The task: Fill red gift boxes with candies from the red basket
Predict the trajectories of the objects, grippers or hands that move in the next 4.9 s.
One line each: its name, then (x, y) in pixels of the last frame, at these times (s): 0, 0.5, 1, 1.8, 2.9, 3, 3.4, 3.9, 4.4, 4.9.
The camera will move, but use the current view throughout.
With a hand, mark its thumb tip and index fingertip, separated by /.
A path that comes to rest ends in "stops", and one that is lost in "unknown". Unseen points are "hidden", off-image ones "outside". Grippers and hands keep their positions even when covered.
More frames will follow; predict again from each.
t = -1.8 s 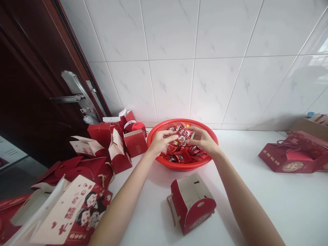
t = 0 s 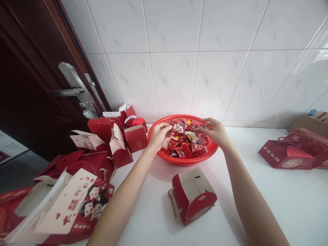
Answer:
left hand: (175, 126)/(170, 128) (174, 126)/(171, 127) (174, 127)/(171, 128) (175, 127)/(171, 128) (175, 127)/(172, 127) (175, 127)/(173, 126) (174, 127)/(172, 121) (180, 128)/(179, 123) (177, 126)/(173, 125) (175, 125)/(172, 124)
right hand: (202, 130)/(199, 123) (201, 133)/(195, 132) (202, 143)/(195, 143) (205, 134)/(196, 133) (192, 133)/(192, 133) (192, 129)/(193, 128) (188, 127)/(191, 125) (180, 132)/(186, 127) (187, 155)/(181, 149) (188, 149)/(181, 149)

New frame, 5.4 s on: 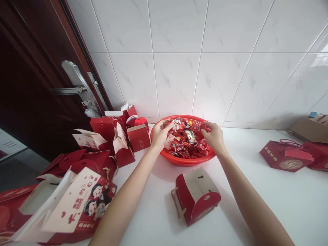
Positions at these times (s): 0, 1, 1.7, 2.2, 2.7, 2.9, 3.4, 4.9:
red gift box with rope handles: (197, 195) (197, 195) (197, 195) (197, 195) (197, 195) (197, 195) (197, 195) (194, 206)
handful of red and white wrapped candies: (176, 126) (174, 125) (178, 130) (179, 131) (175, 128) (175, 126) (185, 135) (182, 206)
large red snack packet: hidden hidden (191, 122) (186, 122) (179, 119) (177, 118) (195, 125) hidden
small red and orange candy: hidden hidden hidden hidden hidden (186, 130) (208, 162) (217, 191)
left hand: (175, 122)/(172, 122) (173, 121)/(170, 122) (181, 128)/(176, 123) (182, 125)/(181, 126) (177, 122)/(174, 124) (175, 121)/(173, 123) (188, 128)/(186, 129) (191, 191)/(184, 199)
right hand: (203, 130)/(198, 125) (181, 132)/(184, 132) (194, 115)/(195, 123) (195, 115)/(193, 120) (189, 152)/(191, 152) (187, 140)/(189, 138) (209, 166)/(203, 162) (224, 192)/(209, 202)

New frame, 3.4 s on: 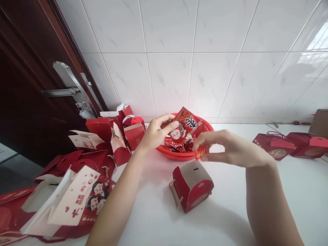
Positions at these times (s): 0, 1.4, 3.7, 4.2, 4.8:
red gift box with rope handles: (192, 186) (190, 194) (188, 194) (187, 184) (183, 181)
handful of red and white wrapped candies: (179, 130) (178, 193) (191, 186) hidden hidden
small red and orange candy: (200, 152) (209, 179) hidden hidden hidden
left hand: (182, 123)/(181, 125) (186, 180)/(181, 188) (177, 168)/(179, 178) (182, 164)/(184, 169) (177, 178)/(173, 173)
right hand: (201, 156)/(196, 153) (215, 178)/(203, 188) (200, 175)/(189, 179) (209, 151)/(216, 156) (191, 169)/(202, 170)

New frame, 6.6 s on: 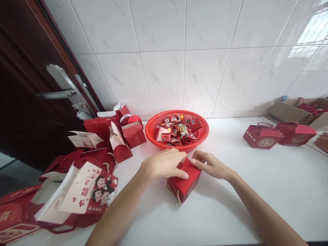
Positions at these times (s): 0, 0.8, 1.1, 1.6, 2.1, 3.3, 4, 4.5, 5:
red gift box with rope handles: (184, 180) (186, 179) (186, 179) (187, 179) (193, 179) (198, 180) (233, 144) (241, 137) (244, 136)
left hand: (188, 177)/(178, 168) (188, 178)/(184, 168) (187, 179)/(185, 168) (191, 180)/(182, 163) (192, 179)/(195, 151) (205, 165)/(213, 151) (201, 160)/(206, 149) (202, 164)/(208, 153) (202, 166)/(206, 153)
right hand: (190, 160)/(196, 166) (197, 161)/(195, 163) (192, 169)/(189, 169) (214, 160)/(213, 163) (209, 174)/(201, 171) (203, 167)/(198, 163) (234, 125)/(237, 128) (243, 119)/(247, 121) (250, 119)/(252, 121)

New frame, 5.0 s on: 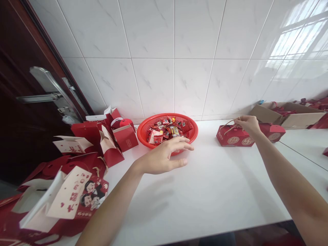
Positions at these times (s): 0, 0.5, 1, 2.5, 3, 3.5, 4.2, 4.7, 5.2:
red gift box with rope handles: (229, 136) (231, 135) (241, 134) stops
gift box with cartoon wedding couple: (70, 196) (70, 196) (70, 196) (71, 207) (156, 173) (180, 168) (179, 165) stops
left hand: (189, 163)/(194, 151) (189, 165)/(194, 153) (188, 167)/(193, 153) (58, 176)/(67, 169) (160, 152)/(167, 150) (197, 149)/(200, 144) (175, 148)/(178, 138) stops
right hand: (233, 121)/(235, 122) (210, 140)/(211, 135) (221, 141)/(222, 135) (214, 143)/(211, 143) (205, 145)/(204, 147) (189, 175)/(192, 170) (195, 155)/(194, 165) (192, 157)/(193, 167) (190, 155)/(194, 165)

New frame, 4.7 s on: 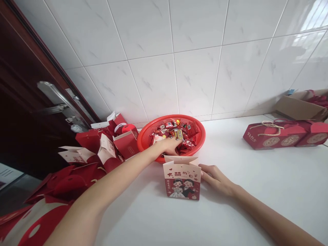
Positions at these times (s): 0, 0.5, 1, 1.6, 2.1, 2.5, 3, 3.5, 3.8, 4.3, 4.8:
red wrapped candy: hidden hidden hidden hidden hidden hidden hidden hidden hidden (174, 145) (162, 131)
left hand: (179, 158)/(181, 144) (178, 156)/(181, 144) (171, 134)/(175, 132) (174, 119)/(171, 123) (173, 120)/(173, 122) (179, 154)/(175, 152) (175, 154)/(174, 153) (174, 154)/(173, 153) (172, 158)/(171, 153) (174, 152)/(169, 152) (171, 130)/(170, 133)
right hand: (197, 170)/(200, 180) (196, 167)/(201, 177) (199, 162)/(203, 175) (201, 161)/(199, 169) (200, 160)/(201, 170) (200, 163)/(199, 172) (200, 164)/(201, 172) (200, 165)/(204, 175) (200, 166)/(204, 175) (201, 166)/(204, 176) (203, 162)/(202, 168)

